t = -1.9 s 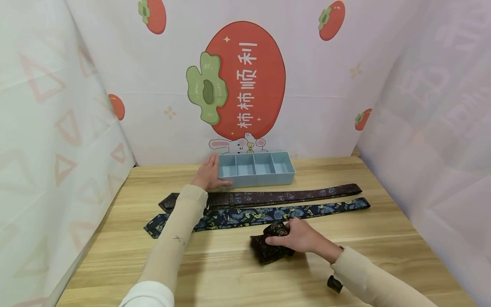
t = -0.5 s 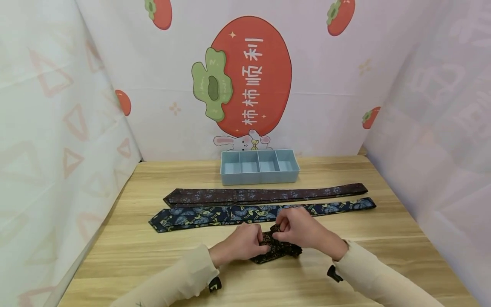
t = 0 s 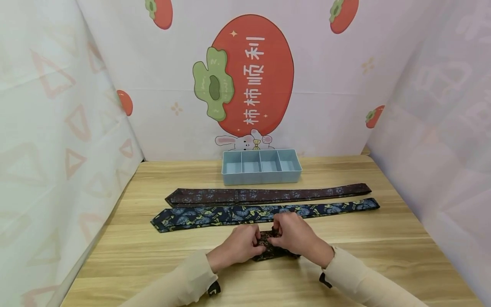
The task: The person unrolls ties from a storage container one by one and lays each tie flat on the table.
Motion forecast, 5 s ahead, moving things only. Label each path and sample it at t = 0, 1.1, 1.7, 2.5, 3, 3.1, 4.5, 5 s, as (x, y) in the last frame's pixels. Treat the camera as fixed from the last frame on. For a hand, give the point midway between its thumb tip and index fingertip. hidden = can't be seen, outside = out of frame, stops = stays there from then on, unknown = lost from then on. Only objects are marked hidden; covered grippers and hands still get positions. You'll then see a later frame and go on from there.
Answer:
black tie with small floral pattern: (269, 245) (286, 241) (283, 239) (277, 241) (281, 240) (281, 240) (275, 240) (275, 239)
left hand: (263, 248) (259, 246) (247, 245) (246, 245) (241, 246) (239, 247) (223, 249) (218, 250)
right hand: (273, 238) (306, 231) (311, 231) (296, 233) (311, 232) stops

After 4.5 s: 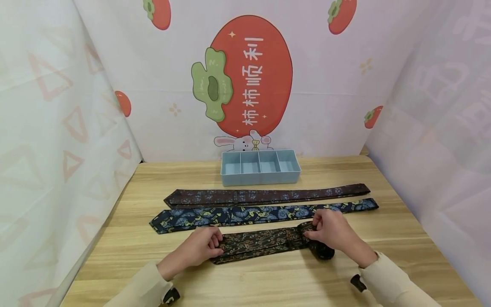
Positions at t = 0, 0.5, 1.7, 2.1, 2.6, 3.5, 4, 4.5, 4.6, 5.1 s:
left hand: (222, 250) (217, 251) (205, 255) unknown
right hand: (311, 234) (312, 231) (326, 227) (323, 226) (317, 230) (335, 223) (322, 232) (344, 226) (348, 227) (348, 226)

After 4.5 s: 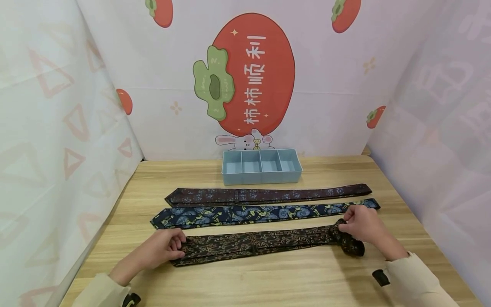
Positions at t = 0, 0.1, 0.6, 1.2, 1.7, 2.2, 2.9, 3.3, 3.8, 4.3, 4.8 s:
left hand: (184, 253) (183, 252) (182, 252) (178, 252) (173, 252) (171, 252) stops
right hand: (345, 227) (349, 228) (349, 226) (339, 236) (358, 225) (355, 222) (355, 226) (367, 223) (360, 235) (365, 228) (383, 221)

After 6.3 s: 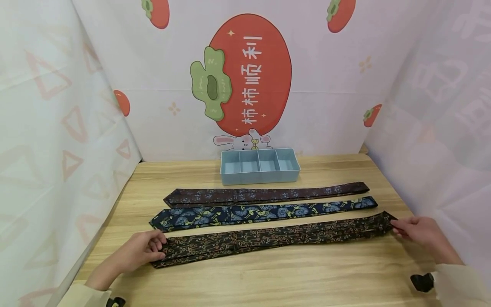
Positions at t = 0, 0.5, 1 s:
right hand: (394, 225) (387, 233) (387, 222)

